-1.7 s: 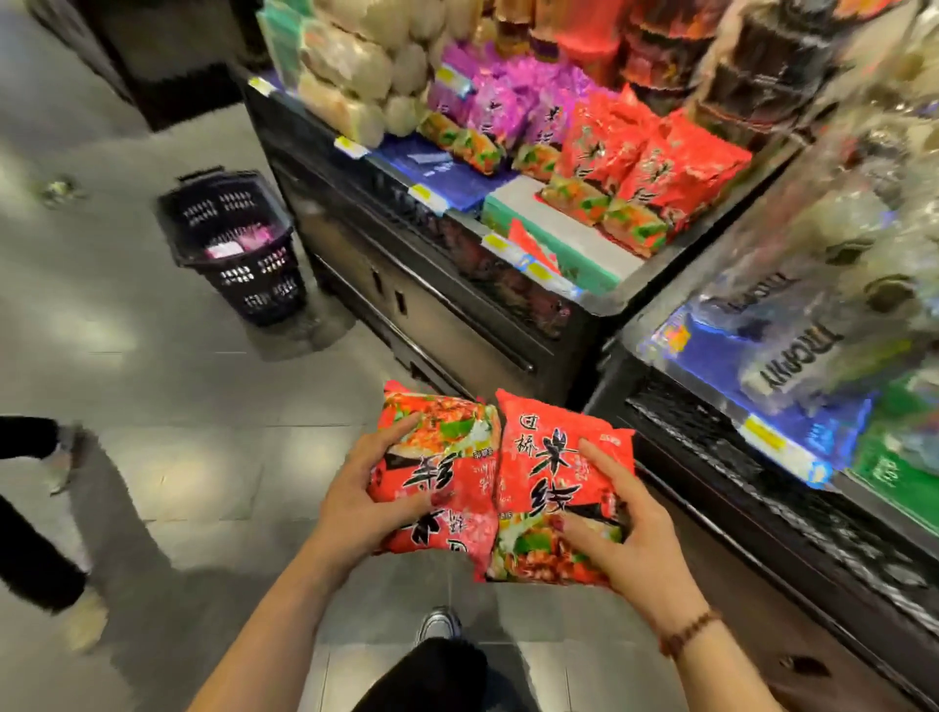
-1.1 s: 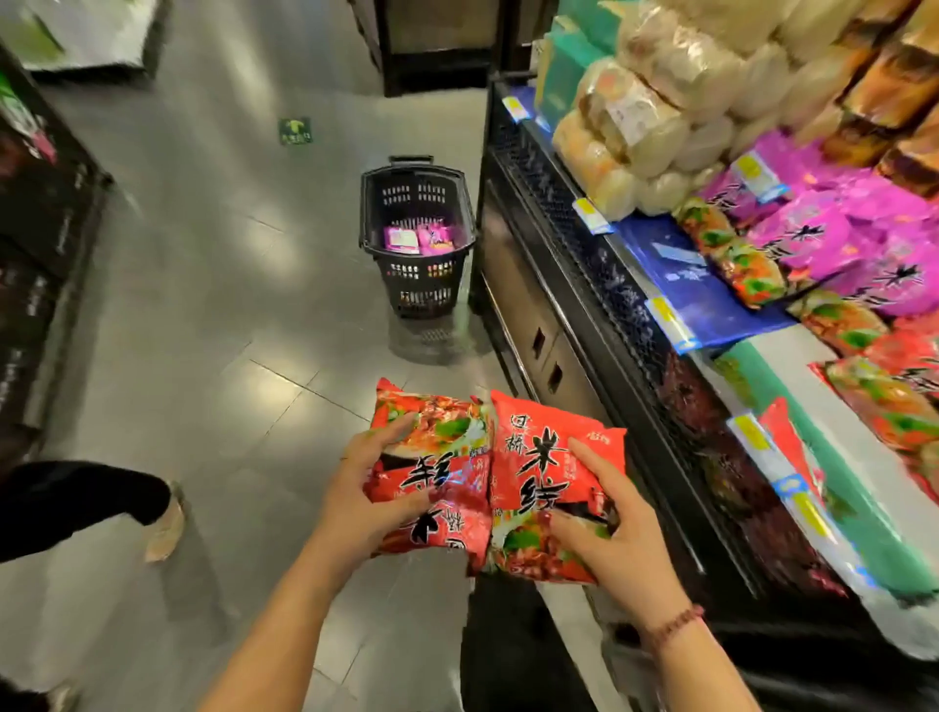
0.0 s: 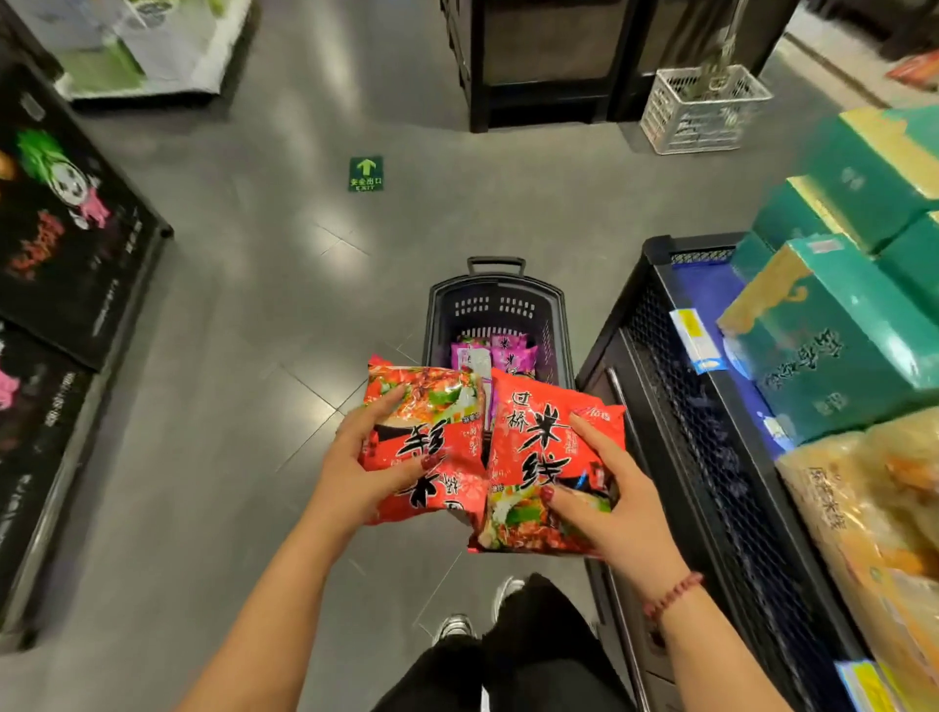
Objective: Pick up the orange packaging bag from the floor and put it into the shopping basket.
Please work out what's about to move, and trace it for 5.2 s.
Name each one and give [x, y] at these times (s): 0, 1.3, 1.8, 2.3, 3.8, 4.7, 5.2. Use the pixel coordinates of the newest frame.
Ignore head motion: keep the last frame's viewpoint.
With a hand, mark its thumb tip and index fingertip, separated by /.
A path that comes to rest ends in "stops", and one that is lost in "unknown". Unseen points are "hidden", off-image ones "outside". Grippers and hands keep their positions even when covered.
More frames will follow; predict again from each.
orange-red noodle bag: [425, 442] [465, 227] [478, 311] [475, 330] [465, 225] hidden hidden
orange-red noodle bag: [549, 462] [517, 222] [511, 306] [505, 326] [497, 228] hidden hidden
left hand: [432, 471]/[407, 391] [463, 255]/[456, 224] [480, 334]/[471, 312] [480, 344]/[465, 324] [484, 258]/[497, 255] outside unknown
right hand: [545, 499]/[567, 423] [516, 258]/[529, 232] [513, 331]/[518, 309] [508, 345]/[512, 323] [518, 295]/[547, 300] outside unknown

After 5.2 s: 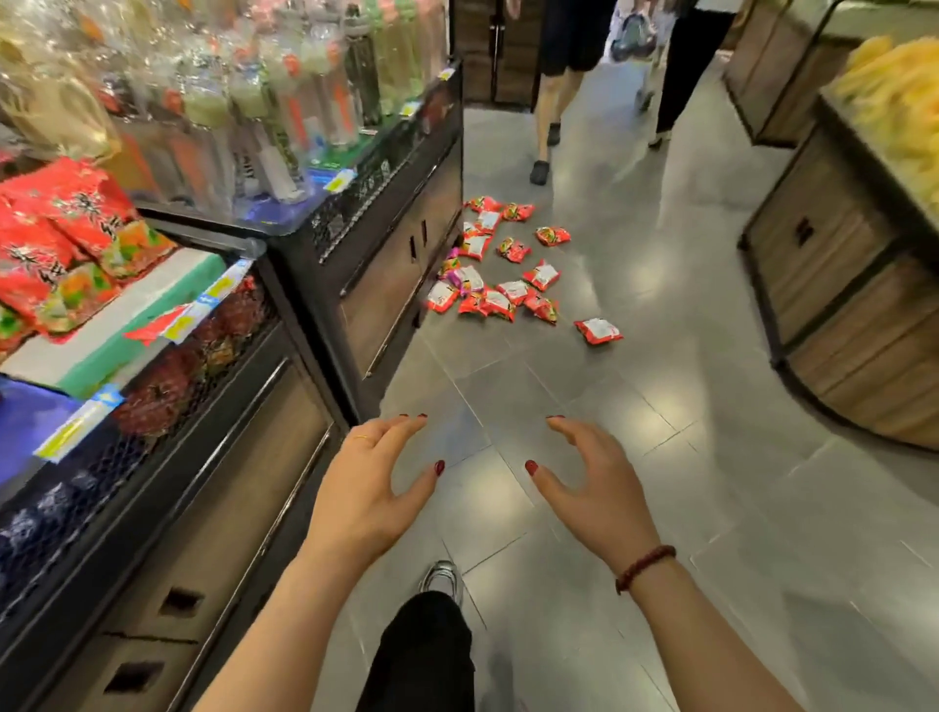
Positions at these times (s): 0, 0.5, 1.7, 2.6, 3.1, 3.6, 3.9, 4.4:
orange-red noodle bag: [514, 292] [514, 292] [514, 292] [514, 292] [518, 291] [517, 298] [511, 245] [503, 122]
orange-red noodle bag: [541, 307] [541, 307] [541, 307] [541, 307] [541, 306] [540, 308] [547, 256] [544, 121]
left hand: [438, 465]/[425, 418] [454, 272]/[449, 250] [476, 139]/[470, 138] [507, 209]/[500, 211] [516, 280]/[515, 277] [516, 287]/[521, 279] [513, 233]/[512, 222] [506, 108]/[498, 95]
right hand: [529, 463]/[543, 420] [534, 278]/[544, 259] [534, 148]/[537, 141] [543, 214]/[550, 217] [538, 292]/[552, 300] [537, 297]/[552, 294] [545, 247]/[556, 236] [540, 102]/[550, 98]

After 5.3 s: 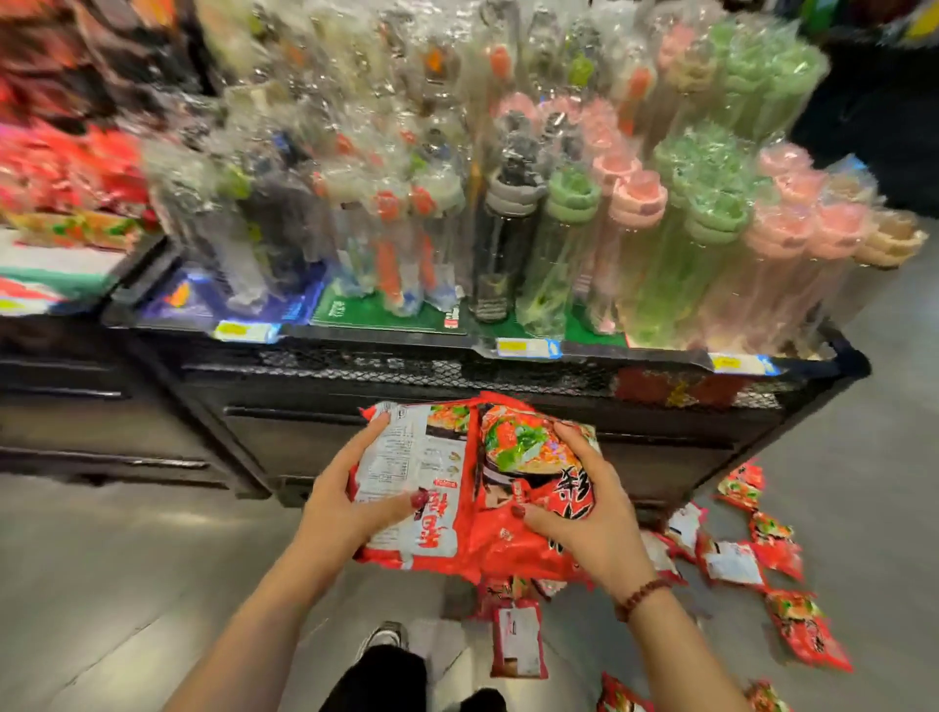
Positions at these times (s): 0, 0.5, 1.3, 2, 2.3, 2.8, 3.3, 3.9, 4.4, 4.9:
orange-red noodle bag: [417, 486] outside outside outside outside outside outside outside outside outside
orange-red noodle bag: [533, 489] [108, 510] outside outside outside outside outside outside outside outside
left hand: [422, 507]/[393, 420] outside outside outside outside outside outside outside outside outside
right hand: [518, 520]/[546, 429] [81, 558]/[82, 447] outside outside outside outside outside outside outside outside

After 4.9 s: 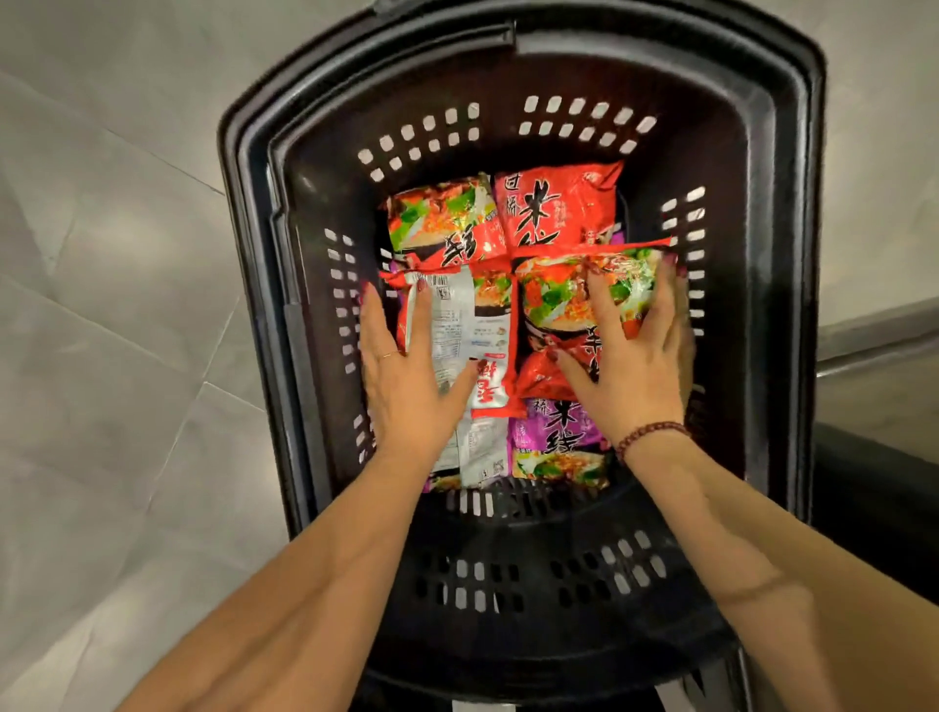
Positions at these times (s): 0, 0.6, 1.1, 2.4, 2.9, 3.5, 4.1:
orange-red noodle bag: [461, 338] [476, 352] [476, 352] hidden hidden hidden hidden
left hand: [470, 355]/[415, 283] [504, 368]/[490, 277] unknown
right hand: [560, 349]/[593, 268] [545, 363]/[568, 282] unknown

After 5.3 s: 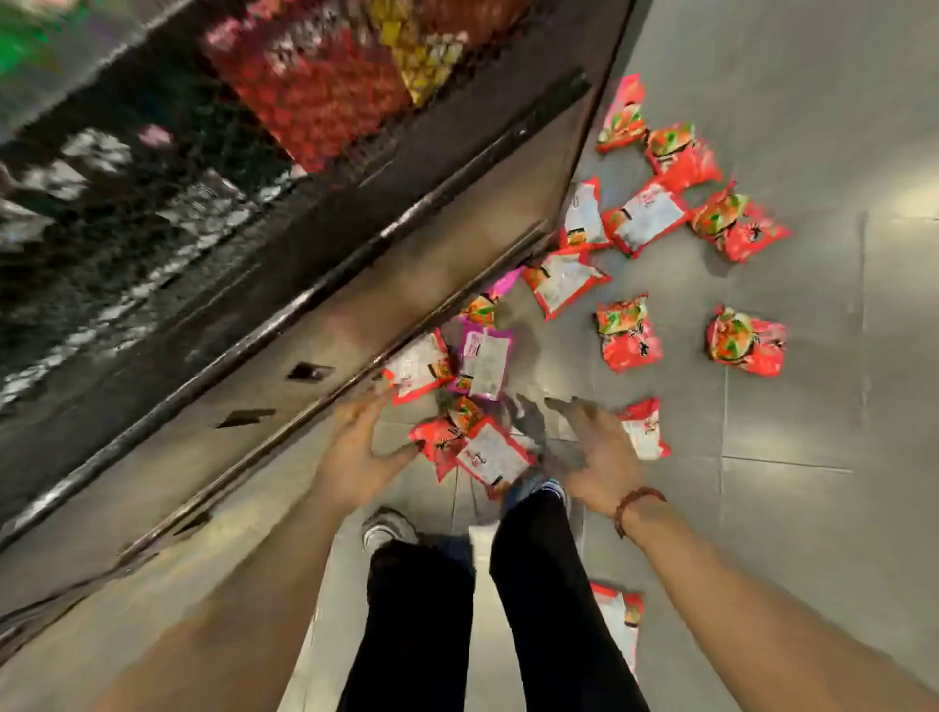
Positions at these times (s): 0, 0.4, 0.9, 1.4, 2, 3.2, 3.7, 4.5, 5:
orange-red noodle bag: [443, 436] [449, 435] [451, 438] [412, 450] [99, 636] outside outside outside outside
orange-red noodle bag: [493, 457] [490, 454] [485, 458] [492, 447] [265, 533] outside outside hidden outside
left hand: [423, 447]/[394, 395] [444, 433]/[445, 397] [447, 439]/[457, 408] [396, 458]/[387, 416] outside unknown
right hand: [538, 457]/[546, 404] [495, 461]/[495, 414] [483, 475]/[479, 428] [473, 465]/[490, 421] outside/[163, 492] unknown

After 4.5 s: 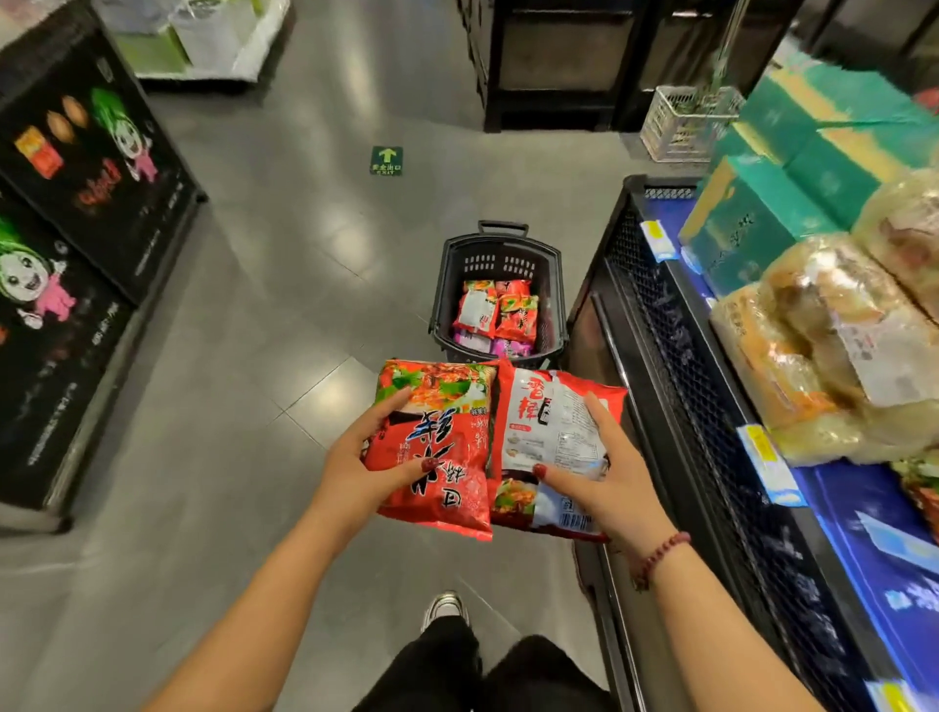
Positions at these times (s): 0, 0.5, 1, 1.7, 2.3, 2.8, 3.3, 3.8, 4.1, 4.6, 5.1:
orange-red noodle bag: [433, 445] [461, 291] [463, 228] [481, 312] [478, 342] [482, 354] [482, 354] hidden hidden hidden hidden
orange-red noodle bag: [552, 449] [545, 250] [525, 184] [518, 274] [511, 306] [516, 306] [516, 306] [516, 306] [516, 306] hidden hidden
left hand: [430, 461]/[409, 390] [461, 282]/[447, 236] [463, 215]/[456, 180] [481, 300]/[479, 273] [483, 334]/[475, 311] [488, 335]/[487, 314] [499, 261]/[502, 248] [564, 225]/[583, 223] [614, 297]/[648, 304] outside outside
right hand: [533, 472]/[578, 394] [535, 292]/[560, 248] [520, 221]/[543, 197] [515, 303]/[529, 284] [505, 329]/[522, 313] [503, 340]/[513, 317] [531, 269]/[545, 263] [585, 261]/[617, 260] [608, 369]/[654, 387] outside unknown

